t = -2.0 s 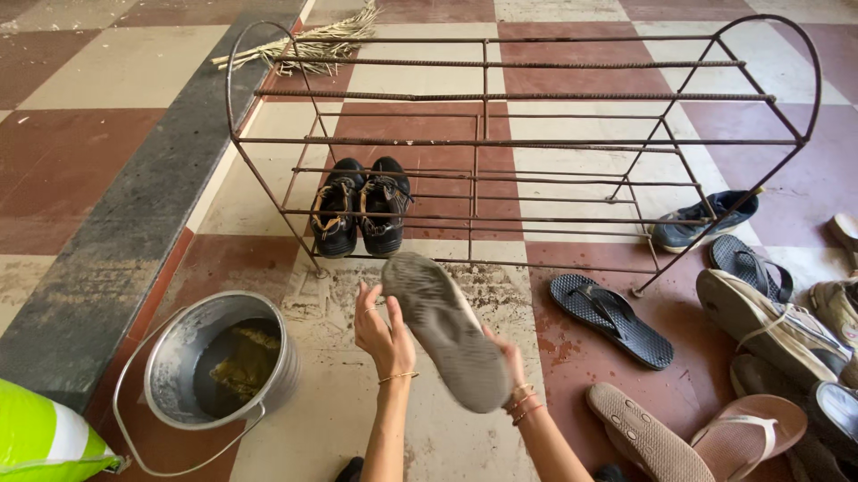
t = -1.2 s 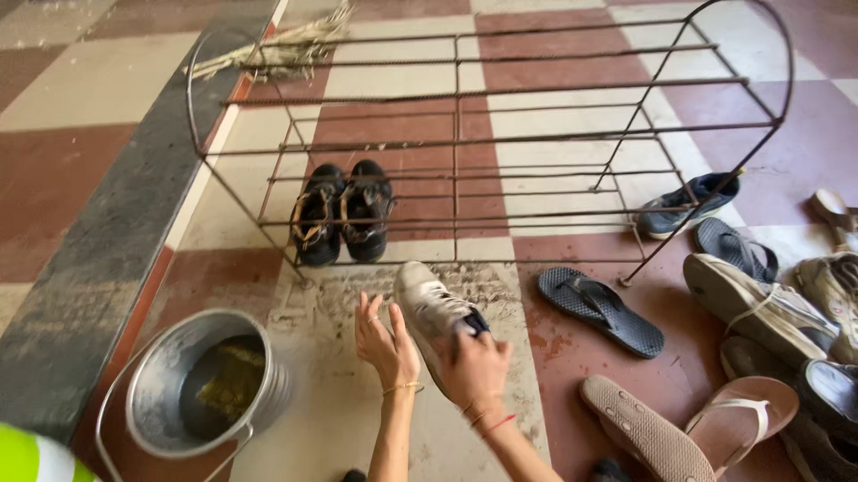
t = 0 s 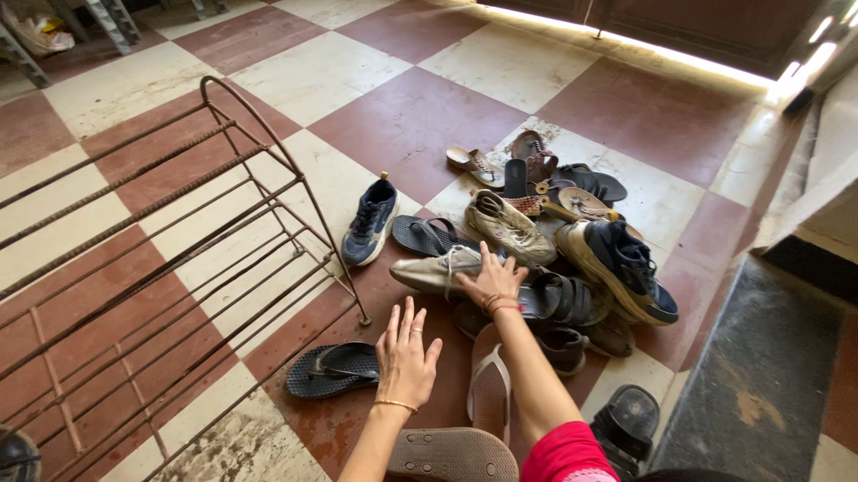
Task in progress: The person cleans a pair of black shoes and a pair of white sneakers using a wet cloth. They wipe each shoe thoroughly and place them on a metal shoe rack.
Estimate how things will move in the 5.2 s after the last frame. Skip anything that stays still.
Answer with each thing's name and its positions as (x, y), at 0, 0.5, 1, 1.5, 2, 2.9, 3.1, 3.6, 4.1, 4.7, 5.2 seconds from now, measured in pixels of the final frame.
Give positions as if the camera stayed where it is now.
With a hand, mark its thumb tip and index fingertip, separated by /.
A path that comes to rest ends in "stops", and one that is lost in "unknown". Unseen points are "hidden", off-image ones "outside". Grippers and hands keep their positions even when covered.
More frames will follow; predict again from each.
white and navy sneaker: (453, 274) (443, 308) outside outside outside outside outside outside (304, 472) outside outside
left hand: (438, 340)/(420, 307) (413, 396)/(390, 362) outside outside outside outside outside outside outside outside outside
right hand: (459, 280)/(485, 250) (461, 306)/(469, 297) (328, 425)/(361, 418) outside outside (363, 466)/(346, 464) (362, 461)/(348, 462) (311, 475)/(325, 463) (326, 476)/(334, 462) outside outside

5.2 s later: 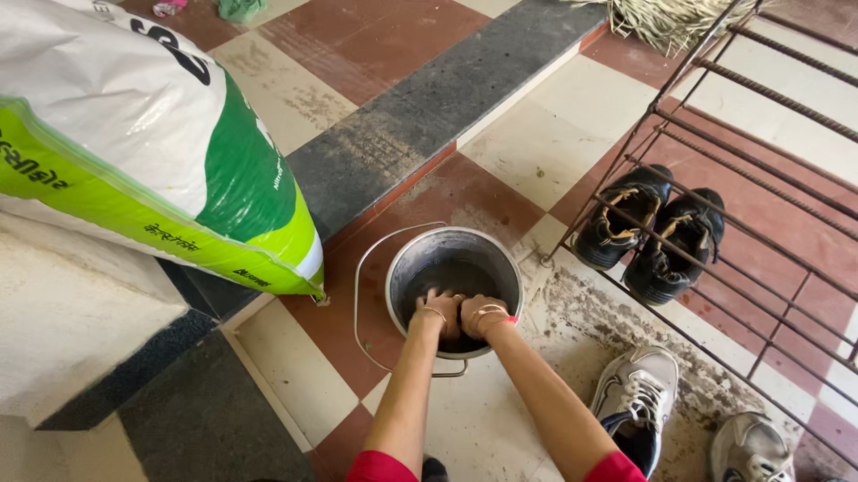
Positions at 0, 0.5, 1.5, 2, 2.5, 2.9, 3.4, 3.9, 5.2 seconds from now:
yellow-green cloth: hidden (462, 279) (457, 288) (456, 290) hidden hidden hidden (442, 272) (654, 423)
left hand: (454, 331)/(466, 297) (454, 257)/(466, 263) (459, 256)/(470, 264) (469, 253)/(458, 281) (448, 246)/(451, 279) (448, 244)/(453, 270) (439, 244)/(450, 274) (458, 257)/(441, 264) (578, 452)/(577, 375)
right hand: (468, 315)/(468, 312) (476, 262)/(465, 265) (444, 286)/(446, 297) (439, 312)/(452, 308) (443, 304)/(448, 301) (446, 290)/(457, 298) (447, 286)/(456, 294) (449, 298)/(457, 298) (602, 415)/(635, 394)

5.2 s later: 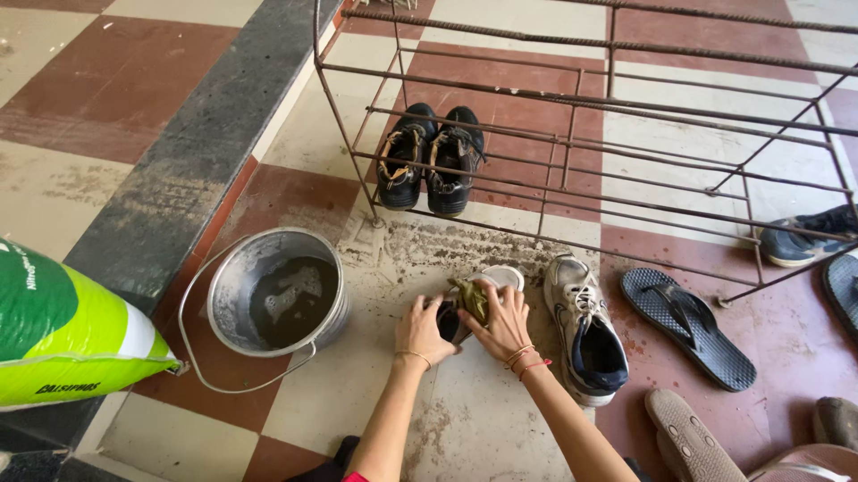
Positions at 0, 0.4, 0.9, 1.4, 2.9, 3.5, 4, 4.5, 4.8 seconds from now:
white and navy sneaker: (479, 303) (473, 303) (478, 300) (483, 297) (484, 308) (483, 310) (473, 318) (469, 319) (478, 308)
yellow-green cloth: (471, 297) (505, 274) (481, 299) (464, 307) hidden (454, 321) (542, 282) (536, 286) (451, 305)
left hand: (462, 353)/(438, 295) (459, 347)/(442, 294) (456, 349)/(441, 294) (461, 342)/(443, 294) (465, 354)/(469, 335) (468, 355)/(469, 337) (463, 359)/(472, 330) (461, 357)/(471, 327) (470, 351)/(468, 335)
right hand: (463, 314)/(480, 284) (496, 282)/(500, 266) (471, 314)/(467, 295) (464, 331)/(460, 319) (468, 322)/(450, 312) (470, 333)/(463, 311) (539, 289)/(549, 282) (538, 287)/(551, 275) (469, 320)/(453, 311)

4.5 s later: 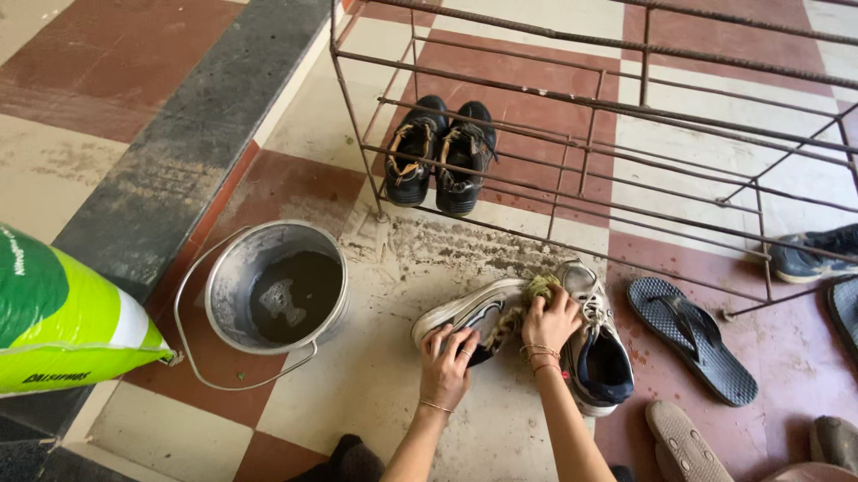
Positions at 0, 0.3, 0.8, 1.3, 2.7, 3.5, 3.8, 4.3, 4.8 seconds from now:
white and navy sneaker: (475, 321) (483, 310) (488, 308) (490, 309) (488, 311) (476, 303) (470, 301) (478, 303) (482, 297)
yellow-green cloth: (542, 289) (456, 306) (440, 308) (444, 305) (539, 254) (520, 257) (498, 268) (506, 245) (488, 323)
left hand: (464, 359)/(476, 330) (472, 353)/(472, 337) (469, 356)/(473, 334) (467, 354)/(473, 335) (465, 345)/(457, 309) (463, 331)/(448, 307) (462, 321)/(447, 306) (473, 327)/(462, 315) (467, 324)/(454, 301)
right hand: (544, 291)/(557, 279) (473, 322)/(458, 312) (452, 325)/(434, 323) (460, 331)/(435, 322) (545, 282)/(536, 258) (524, 269)/(520, 249) (490, 276)/(493, 264) (499, 255)/(500, 237) (491, 341)/(491, 312)

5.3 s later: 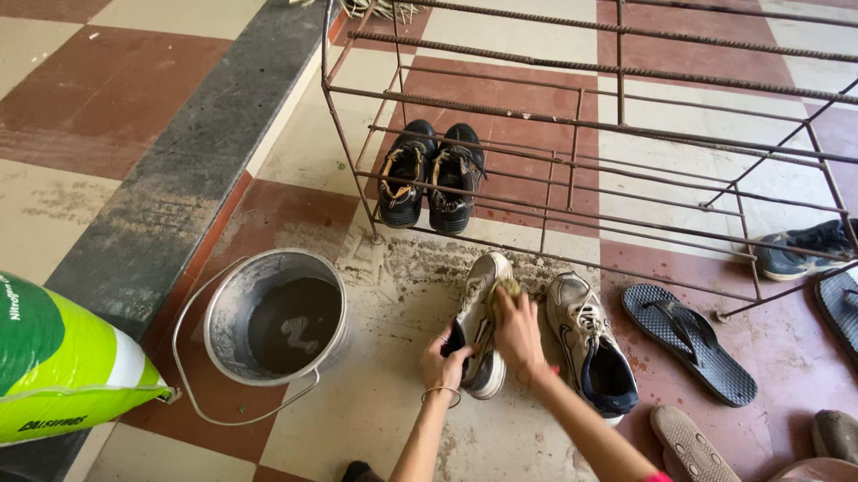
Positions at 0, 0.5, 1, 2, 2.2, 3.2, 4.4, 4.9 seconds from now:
white and navy sneaker: (480, 325) (480, 329) (487, 331) (490, 328) (491, 332) (477, 325) (476, 322) (516, 307)
yellow-green cloth: (505, 292) (503, 259) (506, 270) (496, 300) (489, 316) (487, 274) hidden hidden
left hand: (473, 348)/(450, 327) (475, 352)/(454, 329) (488, 352)/(460, 330) (490, 352)/(467, 325) (491, 356)/(468, 324) (471, 342)/(451, 330) (453, 336)/(463, 326) (474, 312)/(498, 305)
right hand: (499, 304)/(498, 287) (498, 268)/(494, 255) (504, 287)/(497, 271) (524, 318)/(482, 302) (521, 329)/(482, 310) (483, 289)/(481, 281) (472, 333)/(474, 330) (476, 305)/(487, 294)

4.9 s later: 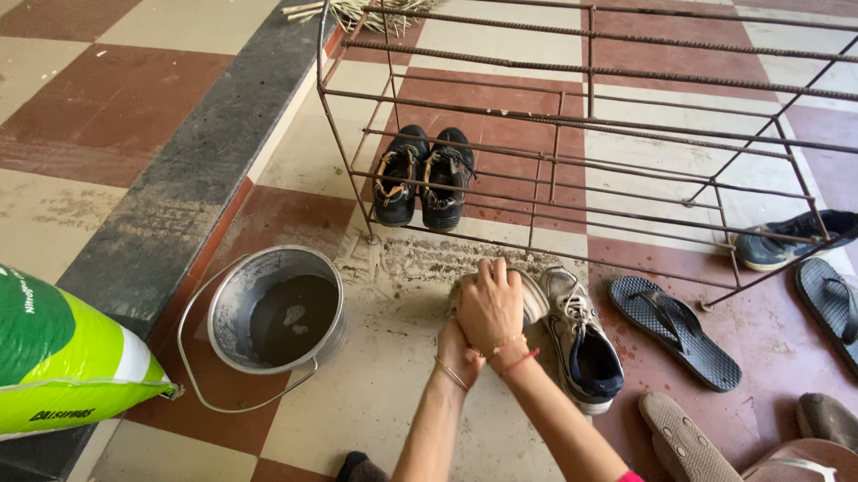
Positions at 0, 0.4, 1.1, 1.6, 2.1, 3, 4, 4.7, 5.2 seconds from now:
white and navy sneaker: (496, 297) (480, 291) (469, 285) (453, 297) (457, 303) (470, 296) (464, 297) (452, 290) (413, 303)
yellow-green cloth: hidden (485, 287) (464, 276) (494, 321) (499, 299) (464, 304) (462, 305) (495, 305) (464, 306)
left hand: (456, 302)/(479, 296) (449, 307)/(459, 296) (442, 304)/(452, 290) (430, 317)/(441, 301) (436, 319)/(450, 308) (442, 314)/(450, 299) (442, 308)/(456, 297) (471, 302)/(447, 288) (414, 303)/(402, 303)
right hand: (456, 294)/(467, 284) (481, 315)/(482, 295) (453, 293)/(456, 275) (506, 326)/(505, 316) (497, 304)/(505, 289) (472, 324)/(480, 309) (456, 326)/(455, 299) (497, 307)/(503, 296) (467, 321)/(474, 294)

